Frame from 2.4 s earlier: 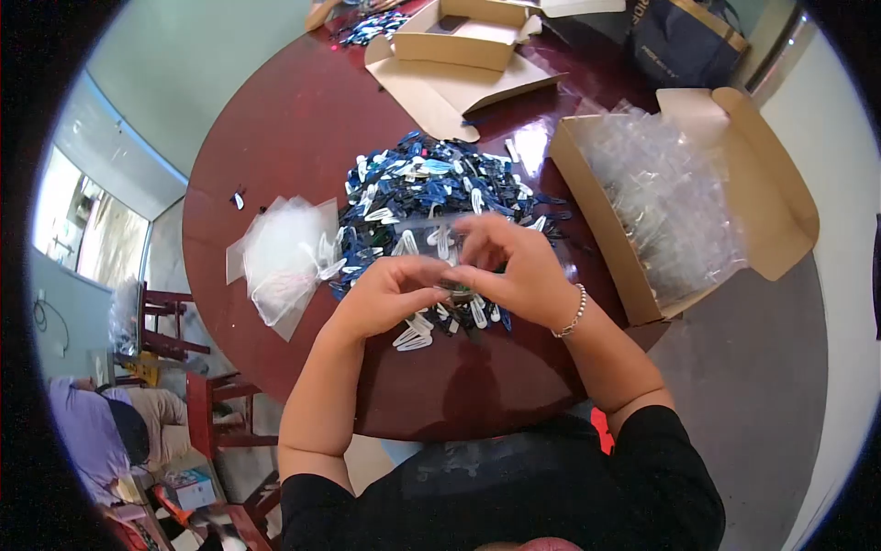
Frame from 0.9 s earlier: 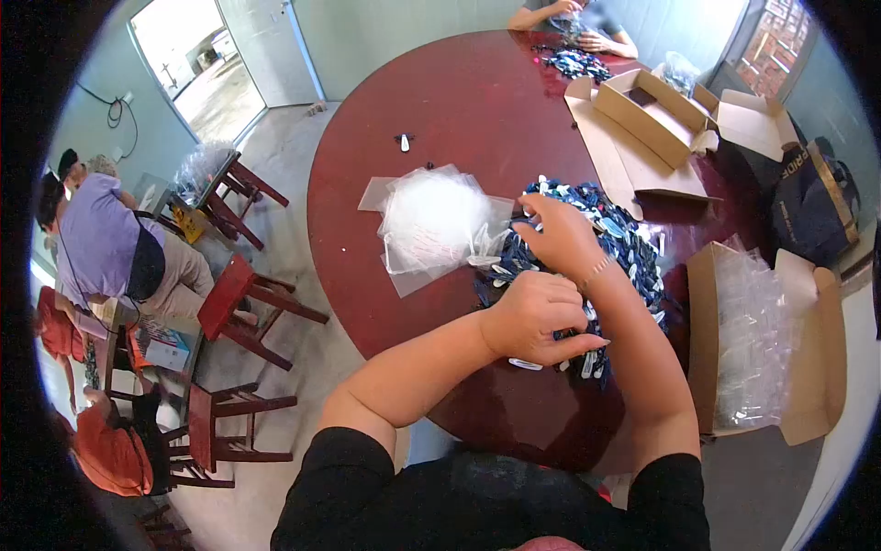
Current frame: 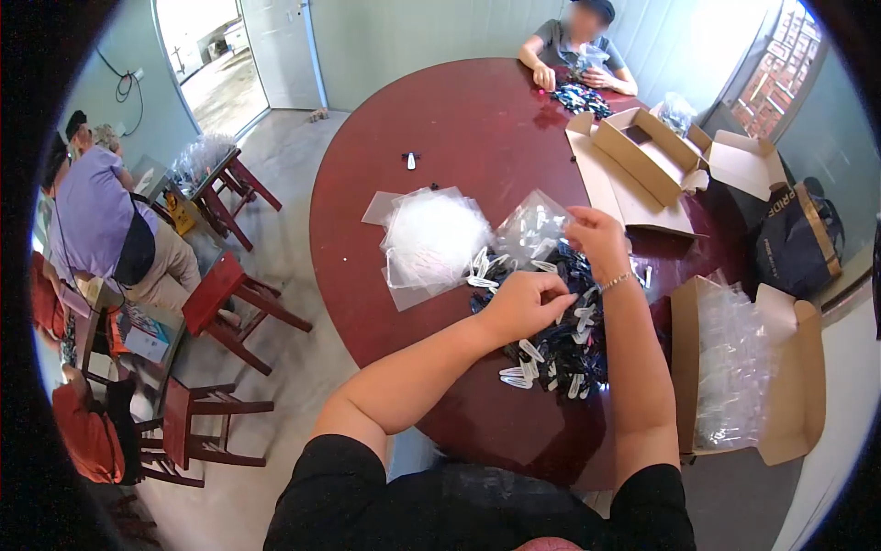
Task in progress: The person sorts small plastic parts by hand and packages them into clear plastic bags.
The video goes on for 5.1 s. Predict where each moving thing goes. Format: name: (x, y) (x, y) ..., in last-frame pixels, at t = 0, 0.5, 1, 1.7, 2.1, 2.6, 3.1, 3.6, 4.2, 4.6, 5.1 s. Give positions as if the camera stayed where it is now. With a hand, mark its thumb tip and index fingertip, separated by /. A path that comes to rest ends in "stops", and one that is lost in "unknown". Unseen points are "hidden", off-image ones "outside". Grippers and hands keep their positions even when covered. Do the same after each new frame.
clear plastic bag: (531, 229) (567, 243) (552, 238) (565, 246) (572, 244) (599, 225) (526, 221) (549, 258) (571, 259) (575, 278) (562, 278)
left hand: (573, 300)/(564, 301) (551, 297)/(542, 266) (549, 282)/(540, 259) (553, 293)/(530, 251) (579, 302)/(568, 252) (557, 253)/(561, 271) (517, 219)/(536, 226) (557, 288)/(557, 285) (563, 293)/(558, 293) (558, 284)/(560, 289) (558, 293)/(558, 291)
right hand: (565, 226)/(564, 213) (614, 236)/(608, 248) (573, 241)/(578, 224) (604, 229)/(605, 215) (580, 272)/(588, 239) (572, 283)/(594, 239) (520, 315)/(537, 264) (574, 285)/(571, 257) (593, 278)/(594, 249) (603, 267)/(611, 243) (570, 291)/(574, 283)

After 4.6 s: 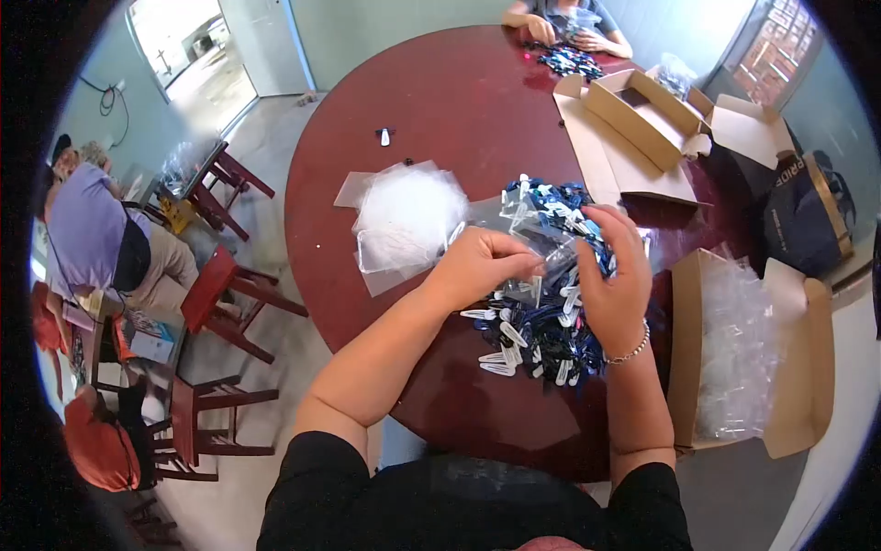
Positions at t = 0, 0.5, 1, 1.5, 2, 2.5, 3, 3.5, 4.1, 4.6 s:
clear plastic bag: (553, 256) (541, 256) (546, 258) (533, 255) (538, 270) (522, 271) (517, 279) (526, 256) (528, 271) (522, 277)
left hand: (536, 263)/(539, 268) (537, 272)/(538, 270) (535, 271)/(532, 270) (536, 272)/(534, 272) (527, 276)/(536, 268) (522, 276)/(545, 241) (527, 302)/(551, 248) (508, 265)/(537, 223) (516, 284)/(551, 241) (520, 289)/(532, 258)
right hand: (585, 243)/(593, 215) (549, 271)/(552, 262) (563, 265)/(566, 255) (554, 270)/(558, 258) (553, 283)/(551, 270) (542, 302)/(526, 283) (541, 310)/(526, 293) (535, 294)/(519, 266) (510, 331)/(513, 287) (522, 321)/(528, 284)

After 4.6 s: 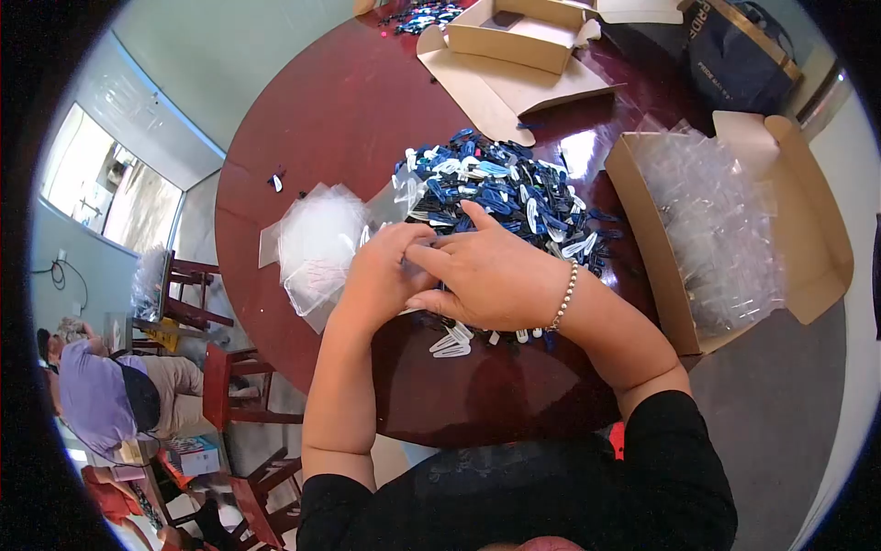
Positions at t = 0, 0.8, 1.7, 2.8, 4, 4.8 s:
clear plastic bag: (417, 259) (429, 238) (424, 238) (441, 254) (406, 214) (395, 207)
left hand: (430, 268)/(426, 233) (438, 259)/(424, 235) (434, 254)/(419, 232) (442, 260)/(430, 225) (420, 233)/(416, 210) (409, 226)/(405, 210)
right hand: (425, 306)/(422, 264) (569, 165)/(557, 155) (562, 169)/(563, 163) (483, 255)/(481, 242) (515, 223)/(525, 200) (579, 207)/(586, 202)

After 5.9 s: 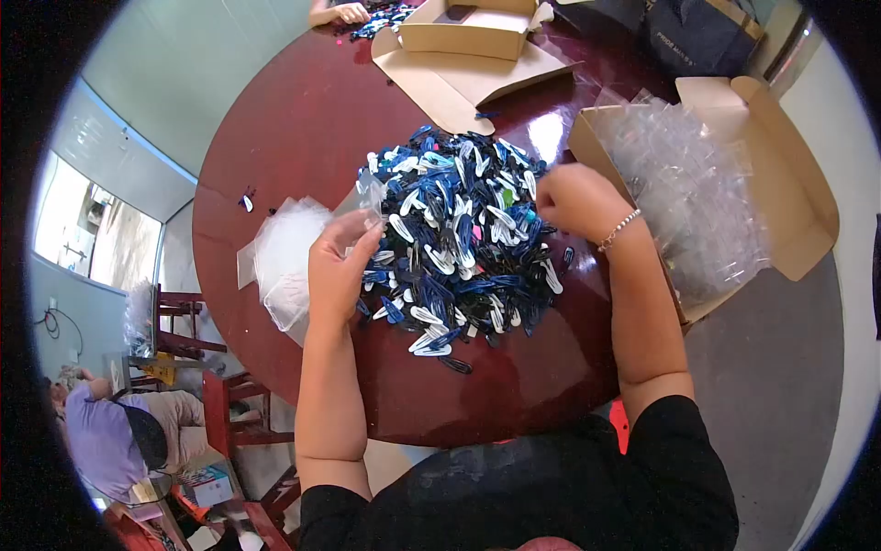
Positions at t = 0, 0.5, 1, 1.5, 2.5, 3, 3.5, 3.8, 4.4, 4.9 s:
clear plastic bag: (361, 211) (360, 214) (369, 214) (369, 214) (369, 214) (369, 214) (394, 223) (415, 253) (376, 221) (389, 219)
pink hair clip: (478, 231) (478, 231) (478, 231) (514, 195) (527, 187) stops
left hand: (378, 232)/(371, 215) (378, 233)/(371, 216) (381, 232)/(376, 217) (381, 233)/(377, 220) (383, 235)/(378, 218) (384, 234)/(377, 217) (396, 242)/(384, 219) (420, 258)/(405, 224) (387, 244)/(377, 211) (392, 241)/(387, 219)
right hand: (548, 208)/(551, 205) (529, 233)/(529, 227) (491, 322)/(467, 309) (535, 206)/(527, 197) (544, 204)/(538, 189) (508, 263)/(501, 248) (496, 243)/(493, 223) (454, 251)/(447, 228) (489, 238)/(488, 231) (481, 263)/(481, 253)

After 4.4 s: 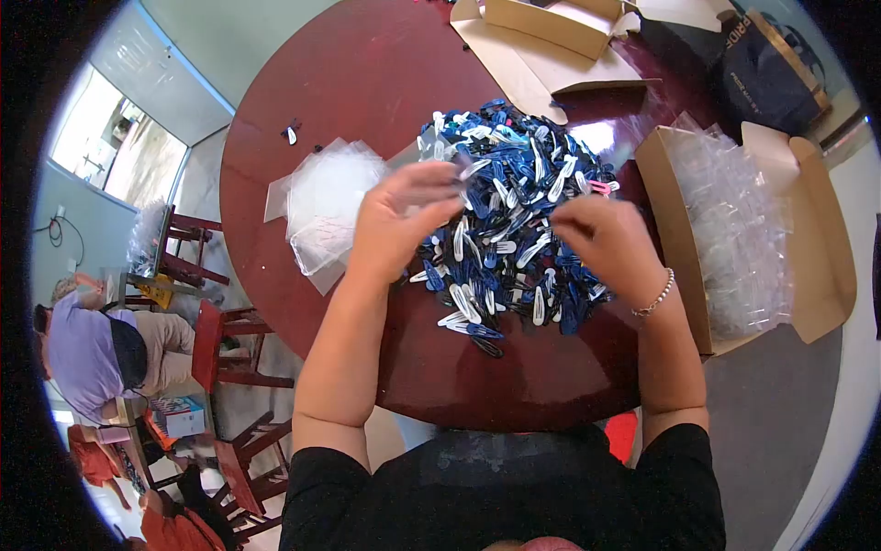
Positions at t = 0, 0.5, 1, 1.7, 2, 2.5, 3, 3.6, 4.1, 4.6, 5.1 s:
clear plastic bag: (449, 179) (460, 181) (479, 196) (463, 200) (489, 209) (494, 216) (500, 233) (382, 147) (398, 150) (406, 154) (412, 157)
left hand: (456, 207)/(451, 169) (460, 204)/(456, 181) (465, 212)/(462, 185) (465, 216)/(462, 189) (473, 222)/(470, 187) (475, 226)/(472, 188) (487, 238)/(487, 202) (397, 170)/(403, 144) (411, 172)/(418, 157) (427, 180)/(430, 164) (432, 181)/(436, 166)
right hand: (558, 227)/(558, 219) (536, 249)/(537, 239) (523, 259)/(519, 230) (557, 226)/(578, 221) (565, 206)/(575, 206) (554, 228)/(577, 231) (524, 249)/(529, 226) (509, 247)/(515, 188) (507, 276)/(503, 239) (561, 223)/(558, 209) (580, 224)/(577, 218)

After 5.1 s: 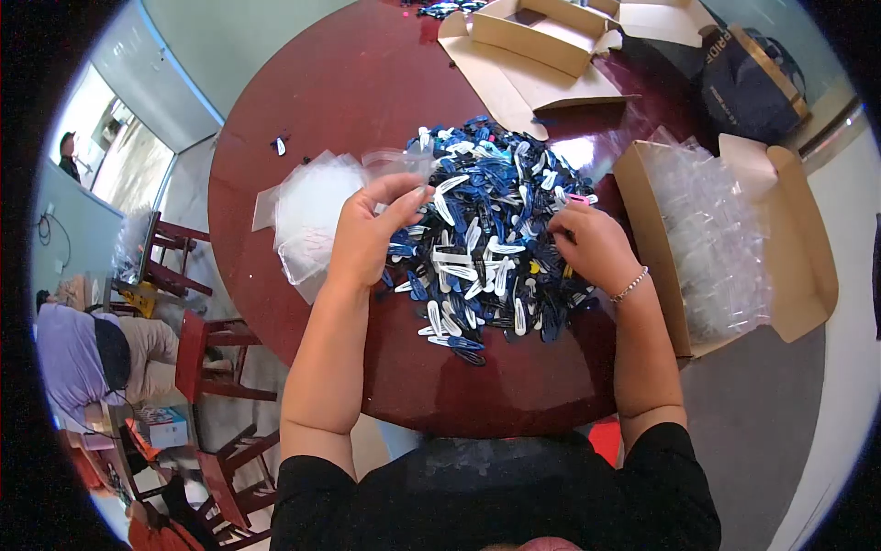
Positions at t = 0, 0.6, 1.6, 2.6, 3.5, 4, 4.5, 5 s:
clear plastic bag: (399, 171) (409, 176) (410, 177) (411, 176) (417, 177) (411, 174) (396, 164) (378, 154)
left hand: (418, 193)/(421, 180) (426, 201)/(429, 189) (425, 200)/(430, 191) (428, 201)/(430, 190) (431, 206)/(431, 196) (426, 202)/(429, 194) (405, 188)/(408, 183) (385, 176)/(387, 167)
right hand: (559, 235)/(556, 229) (533, 257)/(529, 241) (539, 232)/(554, 231) (543, 221)/(555, 228) (536, 229)/(549, 228) (534, 226)/(546, 224) (477, 239)/(468, 219) (431, 203)/(426, 201)

